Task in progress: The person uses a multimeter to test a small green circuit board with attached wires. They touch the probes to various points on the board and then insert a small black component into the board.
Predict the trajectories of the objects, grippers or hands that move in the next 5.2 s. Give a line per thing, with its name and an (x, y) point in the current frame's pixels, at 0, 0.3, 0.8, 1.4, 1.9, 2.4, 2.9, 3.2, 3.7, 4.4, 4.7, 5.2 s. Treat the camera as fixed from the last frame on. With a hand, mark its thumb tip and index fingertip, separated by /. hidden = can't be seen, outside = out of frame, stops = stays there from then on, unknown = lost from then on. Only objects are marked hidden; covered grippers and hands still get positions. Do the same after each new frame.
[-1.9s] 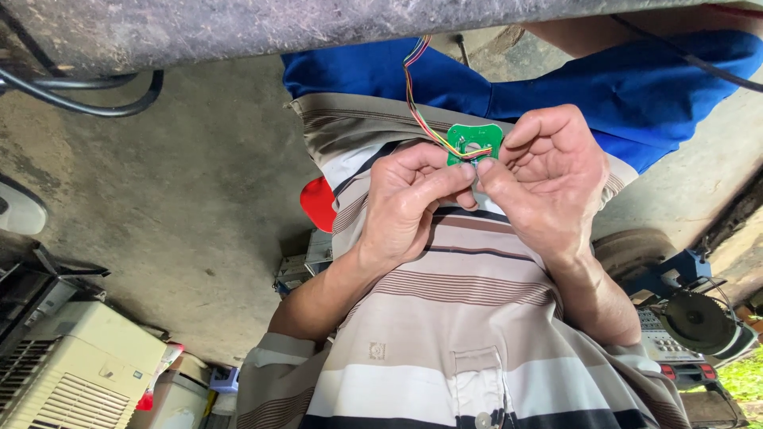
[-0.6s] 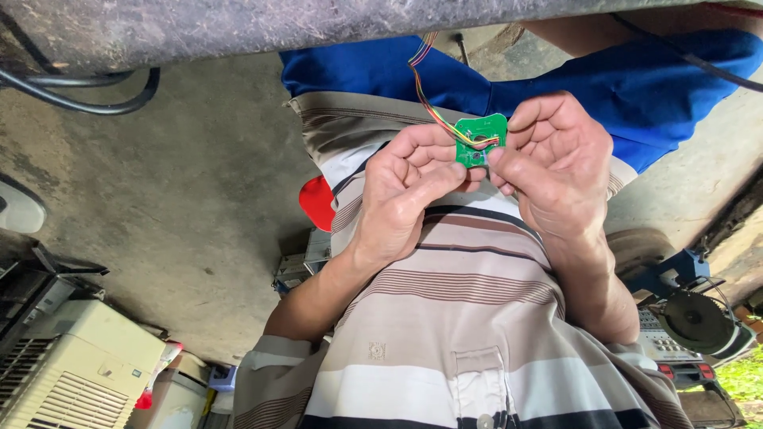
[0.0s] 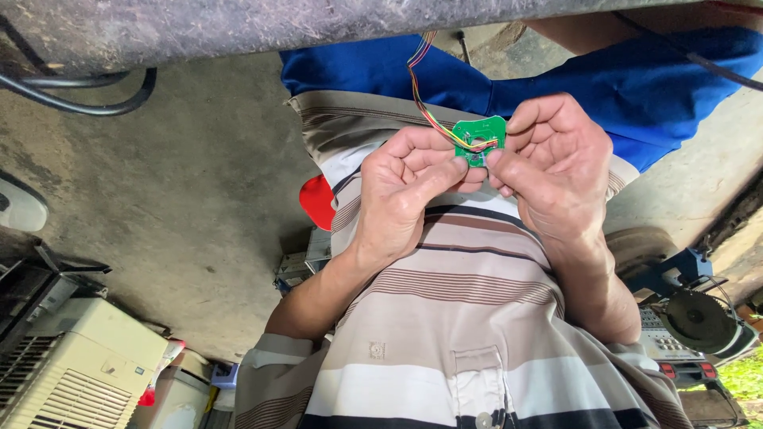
small green circuit board with wires: (478, 141) (481, 145) (478, 161) (473, 160) (458, 167) (461, 163) (464, 166) (464, 168) (469, 171) (474, 166) stops
left hand: (463, 165)/(454, 150) (443, 181)/(432, 157) (450, 188)/(467, 179) (466, 183)/(476, 178) (451, 178)/(453, 170) (453, 167)/(458, 160) (459, 168)/(460, 160) (458, 169)/(460, 163) (461, 169)/(465, 160) (462, 171)/(469, 156) (467, 168)/(473, 153) (471, 167)/(476, 156)
right hand: (484, 153)/(512, 128) (488, 154)/(517, 135) (487, 170)/(499, 158) (480, 173)/(478, 162) (467, 168)/(462, 154) (467, 155)/(466, 150) (473, 155)/(473, 153) (476, 156)/(473, 156) (482, 156)/(474, 156) (479, 157)/(488, 149) (482, 158)/(489, 151) (490, 150)/(487, 152)

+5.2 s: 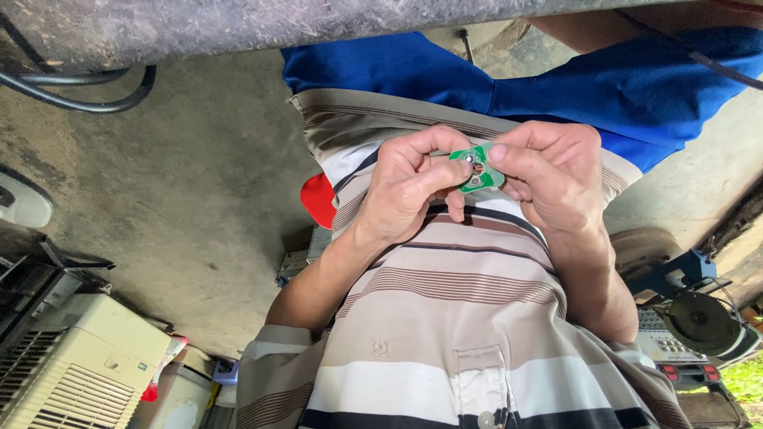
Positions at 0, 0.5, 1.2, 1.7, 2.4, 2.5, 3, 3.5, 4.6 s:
small green circuit board with wires: (477, 168) (475, 165) (477, 166) (480, 165) (479, 161) (483, 161) (473, 173) (474, 175) (516, 156)
left hand: (470, 166)/(476, 155) (467, 166)/(472, 155) (455, 170)/(475, 145) (459, 172)/(474, 157) (460, 169)/(474, 142) (464, 174)/(471, 142) (459, 179)/(451, 157) (454, 204)/(452, 159) (485, 173)/(487, 153)
right hand: (490, 149)/(487, 151) (491, 145)/(483, 148) (486, 150)/(490, 150) (487, 148)/(492, 145) (488, 144)/(490, 143) (491, 147)/(494, 146) (478, 192)/(467, 184) (472, 194)/(465, 191) (530, 153)/(525, 151)

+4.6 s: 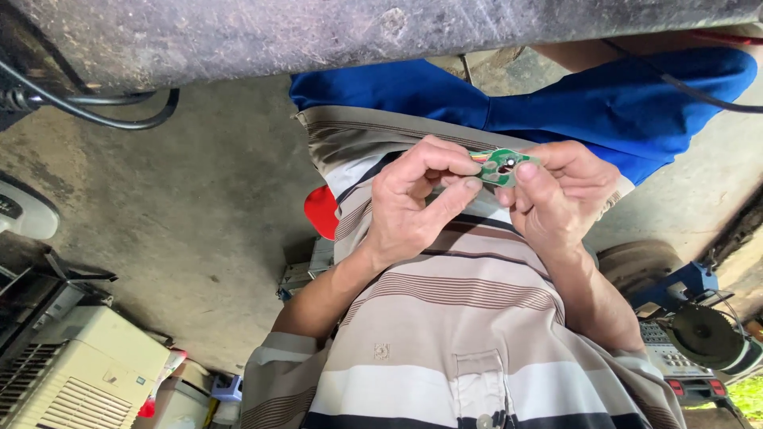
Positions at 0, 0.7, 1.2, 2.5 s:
small green circuit board with wires: (504, 168) (487, 156) (488, 157) hidden
left hand: (475, 184)/(476, 165) (461, 170)/(461, 157) (462, 170)/(461, 157) unknown
right hand: (518, 165)/(514, 164) (501, 152)/(500, 150) (499, 152)/(498, 150) unknown

